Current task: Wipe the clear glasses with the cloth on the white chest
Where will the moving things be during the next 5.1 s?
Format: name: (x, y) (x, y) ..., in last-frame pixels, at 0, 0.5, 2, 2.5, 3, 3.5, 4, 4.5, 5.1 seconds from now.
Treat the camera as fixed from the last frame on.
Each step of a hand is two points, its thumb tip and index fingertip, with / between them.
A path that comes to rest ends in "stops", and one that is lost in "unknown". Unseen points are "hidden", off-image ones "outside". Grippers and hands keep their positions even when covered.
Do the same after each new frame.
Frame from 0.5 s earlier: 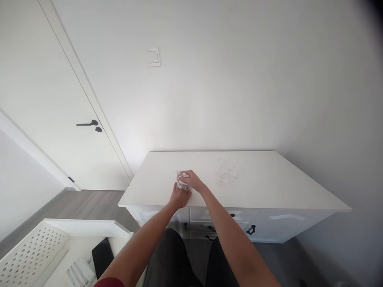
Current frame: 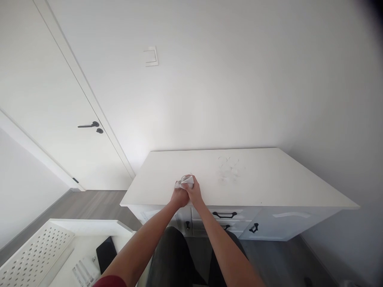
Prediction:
white cloth: (186, 183) (188, 179) (189, 188) (185, 184) (186, 186) (190, 187) (190, 190) (198, 184) (182, 194)
clear stemmed glass: (186, 181) hidden (188, 181) (186, 181) (186, 182) (190, 181) (189, 181) (192, 183) (177, 202)
right hand: (184, 184)/(185, 179) (182, 188)/(184, 173) (188, 191)/(187, 186) (182, 188)/(185, 179) (187, 192)/(185, 184) (190, 189)/(190, 188) (194, 189)/(191, 188) (194, 185)/(193, 185) (176, 194)/(180, 198)

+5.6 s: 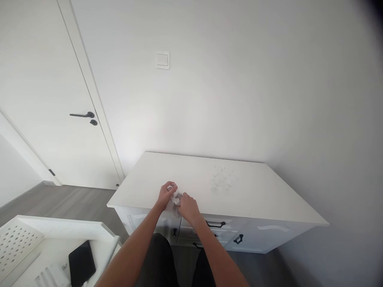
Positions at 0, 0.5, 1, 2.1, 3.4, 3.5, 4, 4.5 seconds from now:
white cloth: (177, 200) (182, 191) (171, 196) (190, 189) (176, 174) (185, 174) (188, 188) (228, 201)
clear stemmed glass: (172, 207) (175, 191) (173, 193) (183, 189) (178, 181) (179, 183) (184, 181) (227, 191)
left hand: (177, 187)/(177, 188) (170, 181)/(171, 183) (170, 181)/(171, 184) (178, 186)/(176, 184) (181, 191)/(182, 191) (181, 190)/(182, 189) (183, 192)/(182, 188) (181, 189)/(183, 191)
right hand: (177, 204)/(178, 204) (182, 190)/(183, 186) (175, 195)/(176, 190) (188, 188)/(190, 181) (175, 170)/(175, 171) (184, 169)/(182, 168) (183, 189)/(183, 188) (224, 200)/(224, 198)

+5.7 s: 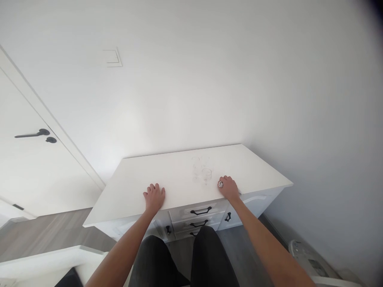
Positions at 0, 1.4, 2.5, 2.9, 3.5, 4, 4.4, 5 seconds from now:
white cloth: (221, 184) (222, 183) (218, 182) (213, 179) (211, 179) (190, 184) (175, 186) (154, 187)
clear stemmed glass: (206, 175) (206, 175) (207, 174) (205, 173) (203, 173) (182, 178) (165, 182) (143, 185)
clear stemmed glass: (197, 173) (197, 173) (197, 169) (196, 169) (193, 170) (171, 175) (147, 180) (130, 184)
clear stemmed glass: (196, 163) (196, 163) (196, 161) (196, 160) (194, 161) (170, 165) (146, 171) (130, 174)
clear stemmed glass: (205, 166) (205, 166) (205, 162) (206, 161) (205, 161) (184, 167) (166, 170) (143, 173)
left hand: (162, 188)/(159, 189) (162, 188)/(160, 189) (200, 180)/(193, 170) (199, 176)/(194, 169) (195, 177)/(193, 173) (175, 182)/(172, 179) (153, 187)/(150, 186) (137, 191)/(135, 192)
right hand: (221, 182)/(222, 183) (221, 181)/(222, 183) (208, 184)/(210, 173) (203, 184)/(206, 174) (201, 183)/(203, 173) (181, 189)/(184, 179) (165, 191)/(168, 180) (144, 196)/(148, 183)

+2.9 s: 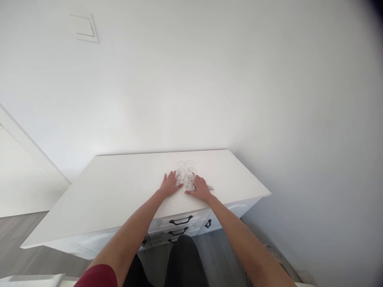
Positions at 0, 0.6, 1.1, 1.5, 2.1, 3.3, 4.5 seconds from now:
white cloth: (197, 187) (194, 188) (172, 193) (154, 194) (128, 195) (169, 196) (174, 188)
clear stemmed glass: (189, 181) (187, 181) (163, 186) (142, 190) (115, 193) (110, 194) (155, 193)
clear stemmed glass: (180, 175) (177, 176) (151, 181) (122, 186) (100, 190) (99, 197) (99, 197)
clear stemmed glass: (181, 166) (178, 166) (151, 170) (121, 176) (100, 179) (97, 183) (97, 183)
clear stemmed glass: (191, 168) (190, 169) (166, 174) (145, 177) (115, 180) (111, 189) (111, 189)
left hand: (183, 184)/(178, 174) (178, 184)/(176, 178) (155, 190)/(152, 185) (128, 194)/(125, 192) (107, 200)/(106, 199) (113, 204)/(109, 203) (158, 202)/(159, 194)
right hand: (185, 193)/(190, 181) (184, 192)/(187, 180) (161, 198)/(166, 186) (141, 201)/(148, 187) (114, 206)/(123, 190) (164, 197)/(160, 191) (173, 188)/(173, 181)

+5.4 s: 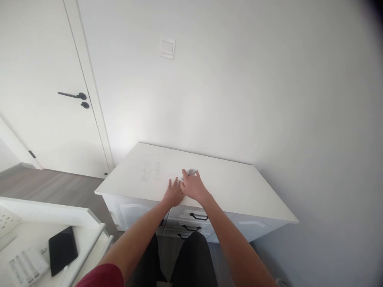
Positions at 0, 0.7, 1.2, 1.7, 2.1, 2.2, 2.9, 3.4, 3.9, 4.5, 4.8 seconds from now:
white cloth: (190, 174) (189, 179) (184, 173) (182, 191) (181, 191) (180, 192) (213, 195) (191, 173) (180, 187) (181, 181) (182, 178)
right hand: (183, 182)/(181, 170) (185, 186)/(181, 179) (187, 172)/(187, 169) (190, 177)/(191, 180) (187, 192)/(192, 184) (188, 191)/(190, 188) (220, 191)/(221, 190) (188, 186)/(184, 178) (187, 186)/(184, 177) (183, 181)/(182, 178) (182, 184)/(179, 179)

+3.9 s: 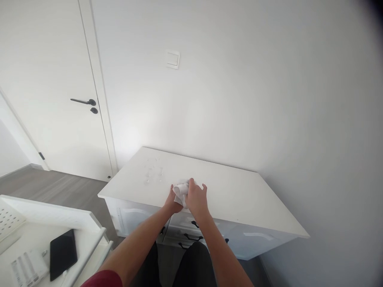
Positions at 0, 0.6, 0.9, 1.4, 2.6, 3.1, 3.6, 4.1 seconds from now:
white cloth: (182, 191) (183, 186) (184, 182) (188, 178) (187, 179) (188, 175) (205, 189) (194, 188)
right hand: (189, 191)/(186, 181) (185, 186)/(184, 182) (183, 188)/(181, 183) (184, 188)/(181, 182) (188, 190)/(183, 188) (192, 182)/(193, 173) (203, 189)/(207, 186) (199, 189)/(195, 189)

